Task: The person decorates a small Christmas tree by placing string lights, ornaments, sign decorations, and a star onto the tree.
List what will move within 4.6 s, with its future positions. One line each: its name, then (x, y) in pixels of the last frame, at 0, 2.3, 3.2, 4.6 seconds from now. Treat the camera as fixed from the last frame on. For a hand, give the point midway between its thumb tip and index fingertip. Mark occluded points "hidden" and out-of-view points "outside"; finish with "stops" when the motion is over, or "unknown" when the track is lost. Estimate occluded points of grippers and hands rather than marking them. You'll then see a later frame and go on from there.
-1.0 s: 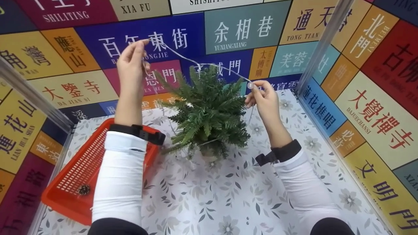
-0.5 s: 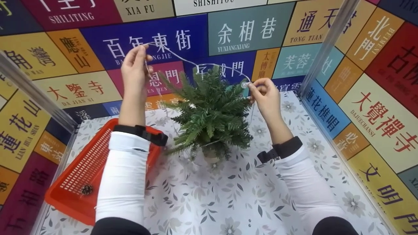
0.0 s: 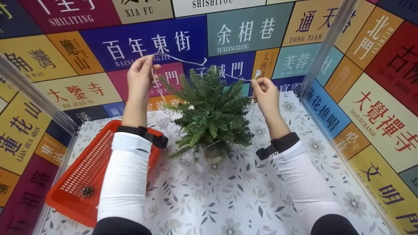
string lights with clear stars: (212, 70) (209, 104) (208, 117) (215, 144)
left hand: (157, 54) (170, 92) (173, 93) (161, 107)
right hand: (256, 80) (227, 165) (194, 154) (238, 157)

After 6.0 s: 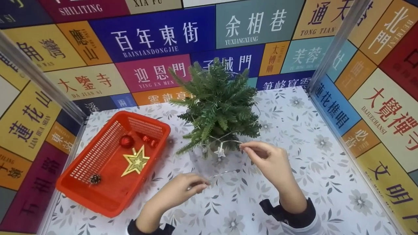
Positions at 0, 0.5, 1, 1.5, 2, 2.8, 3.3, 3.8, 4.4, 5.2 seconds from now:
string lights with clear stars: (225, 140) (224, 140) (223, 137) (235, 115) (235, 105) (237, 100) (235, 104) (236, 105) (229, 104) (229, 104)
left hand: (212, 182) (187, 180) (190, 147) (205, 73) (209, 59) (211, 76) (215, 88) (216, 80) (123, 117) (130, 147)
right hand: (247, 144) (250, 140) (257, 128) (260, 111) (259, 108) (259, 110) (255, 110) (264, 111) (275, 132) (254, 151)

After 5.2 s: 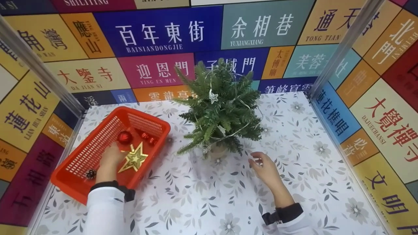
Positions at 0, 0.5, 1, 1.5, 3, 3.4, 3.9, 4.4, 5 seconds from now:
long red finial ornament: (148, 138) (152, 139) (145, 135) (139, 132) (201, 166) (218, 168) (223, 172) (231, 177) (241, 167)
left hand: (128, 144) (158, 136) unknown
right hand: (254, 154) (253, 157) (256, 157) (264, 152) (261, 154) (233, 163) (230, 166) (233, 161) (245, 145)

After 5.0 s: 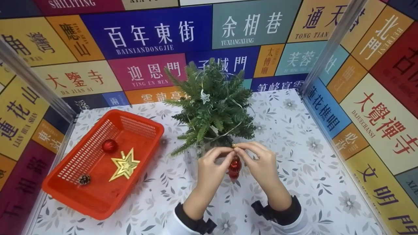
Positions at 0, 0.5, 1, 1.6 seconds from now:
long red finial ornament: (234, 166) (240, 151) (239, 151) (238, 154)
left hand: (238, 147) (240, 134) stops
right hand: (239, 144) (247, 129) stops

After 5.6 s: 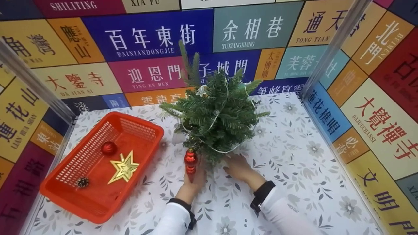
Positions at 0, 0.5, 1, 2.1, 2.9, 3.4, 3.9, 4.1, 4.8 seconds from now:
small dark red ball ornament: hidden hidden hidden hidden hidden (133, 156) (175, 164) (186, 168) (212, 174)
left hand: (204, 155) (209, 160) (218, 178) unknown
right hand: (228, 159) (224, 160) (232, 156) (272, 146) (273, 145) (278, 137) (267, 147) (249, 157) (225, 164)

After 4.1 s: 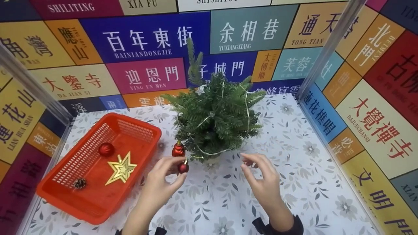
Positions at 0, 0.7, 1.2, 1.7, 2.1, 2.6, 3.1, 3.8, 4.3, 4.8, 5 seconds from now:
small dark red ball ornament: (184, 168) (209, 174) (209, 175) (209, 176) (216, 168) (214, 170) (212, 170) (212, 172) (213, 175) (212, 171) (212, 163)
left hand: (191, 164) (216, 170) (216, 172) (216, 172) (218, 166) (217, 161) (217, 160) (217, 160) (218, 160) (214, 156) (211, 150)
right hand: (245, 157) (222, 163) (222, 165) (223, 159) (219, 160) (219, 159) (220, 160) (220, 159) (221, 159) (222, 158) (220, 152)

